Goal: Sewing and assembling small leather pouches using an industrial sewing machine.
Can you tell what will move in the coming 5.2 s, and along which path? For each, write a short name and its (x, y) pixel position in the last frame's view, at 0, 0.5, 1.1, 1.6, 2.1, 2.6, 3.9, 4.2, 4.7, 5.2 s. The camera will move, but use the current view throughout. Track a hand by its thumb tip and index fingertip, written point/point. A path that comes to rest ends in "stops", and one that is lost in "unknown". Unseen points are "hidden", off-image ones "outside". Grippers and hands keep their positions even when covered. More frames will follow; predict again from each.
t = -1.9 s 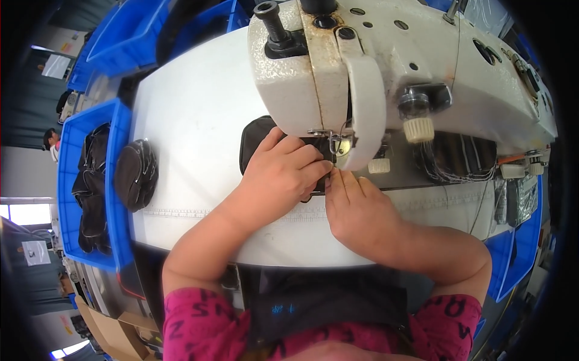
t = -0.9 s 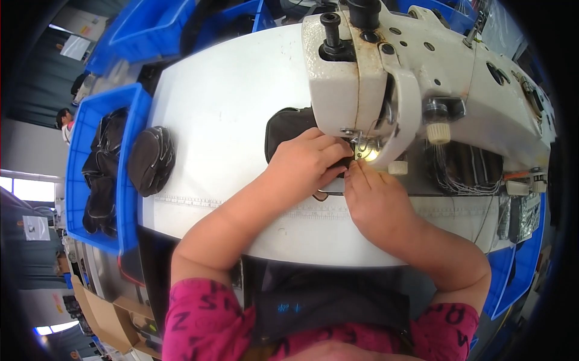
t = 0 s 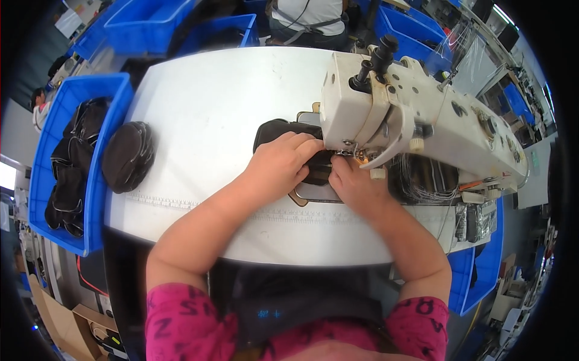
left hand: (309, 167)/(318, 151) (320, 170)/(325, 157) (318, 165)/(323, 152) (313, 167)/(321, 159) (307, 175)/(316, 171) (310, 174)/(318, 169) (313, 167)/(316, 162) (313, 163)/(314, 158) stops
right hand: (336, 171)/(339, 169) (338, 169)/(337, 164) (333, 165)/(334, 160) (334, 175)/(335, 173) (328, 206)/(324, 193) (331, 204)/(325, 189) (333, 197)/(324, 174) (334, 192)/(325, 169) stops

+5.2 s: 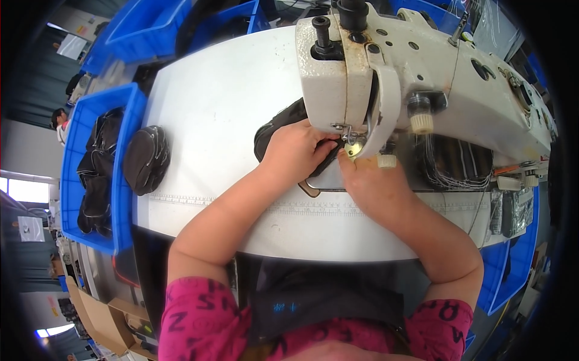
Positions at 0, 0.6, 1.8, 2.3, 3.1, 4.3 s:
black leather zippered pouch: (297, 137) (294, 143) (298, 149) (297, 152) (304, 158) (309, 163)
left hand: (329, 145)/(332, 138) (308, 177)/(325, 149) (326, 182)/(338, 153) (330, 179)/(342, 150) (322, 191)/(334, 152) (326, 179)/(336, 159)
right hand: (357, 174)/(345, 150) (357, 179)/(342, 152) (356, 187)/(346, 168) (354, 188)/(345, 170) (359, 178)/(351, 163) (341, 208)/(342, 198)

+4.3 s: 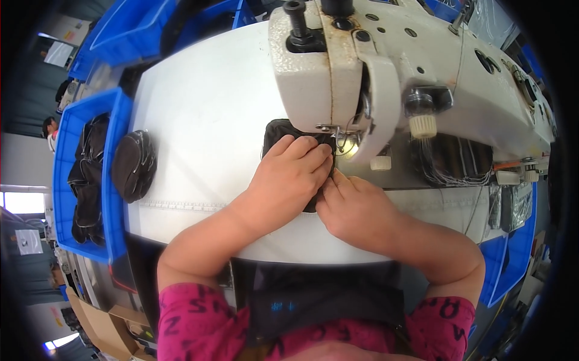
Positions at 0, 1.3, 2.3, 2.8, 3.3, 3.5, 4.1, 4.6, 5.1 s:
left hand: (317, 178)/(327, 157) (315, 182)/(328, 162) (312, 161)/(319, 144) (302, 165)/(308, 155) (310, 170)/(324, 159) (311, 177)/(326, 166) (315, 174)/(329, 162) (312, 187)/(324, 173) (318, 192)/(325, 179)
right hand: (334, 208)/(335, 198) (336, 208)/(335, 194) (338, 199)/(330, 176) (338, 201)/(331, 179) (338, 201)/(335, 185) (341, 206)/(334, 183) (334, 211)/(329, 189) (337, 213)/(332, 190) (339, 214)/(335, 191)

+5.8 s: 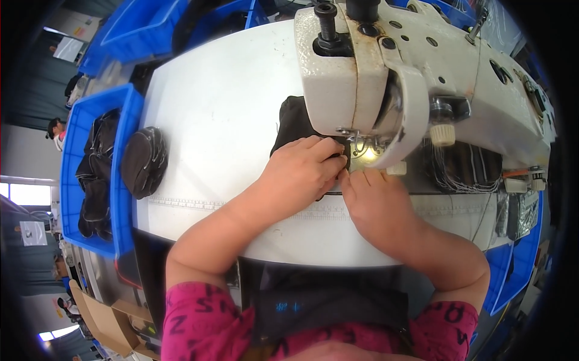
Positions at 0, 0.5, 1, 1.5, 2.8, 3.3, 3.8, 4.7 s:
black leather zippered pouch: (310, 144) (310, 144) (309, 138) (308, 139) (302, 130) (304, 135) stops
left hand: (332, 177)/(339, 164) (330, 180)/(340, 168) (332, 168)/(341, 156) (326, 170)/(339, 160) (332, 166)/(339, 154) (321, 168)/(323, 140) (304, 172)/(316, 146) (315, 152)/(328, 146)
right hand: (356, 199)/(351, 183) (356, 203)/(352, 189) (357, 192)/(347, 170) (356, 194)/(346, 170) (357, 185)/(350, 166) (358, 185)/(348, 162) (355, 189)/(345, 169) (352, 191)/(342, 172)

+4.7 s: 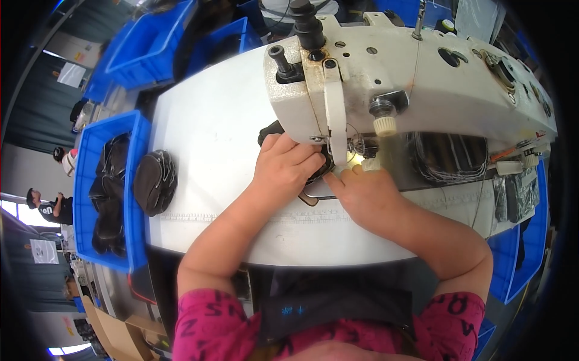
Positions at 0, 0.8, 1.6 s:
left hand: (308, 162)/(319, 156) (316, 169)/(328, 158) (321, 169)/(333, 160)

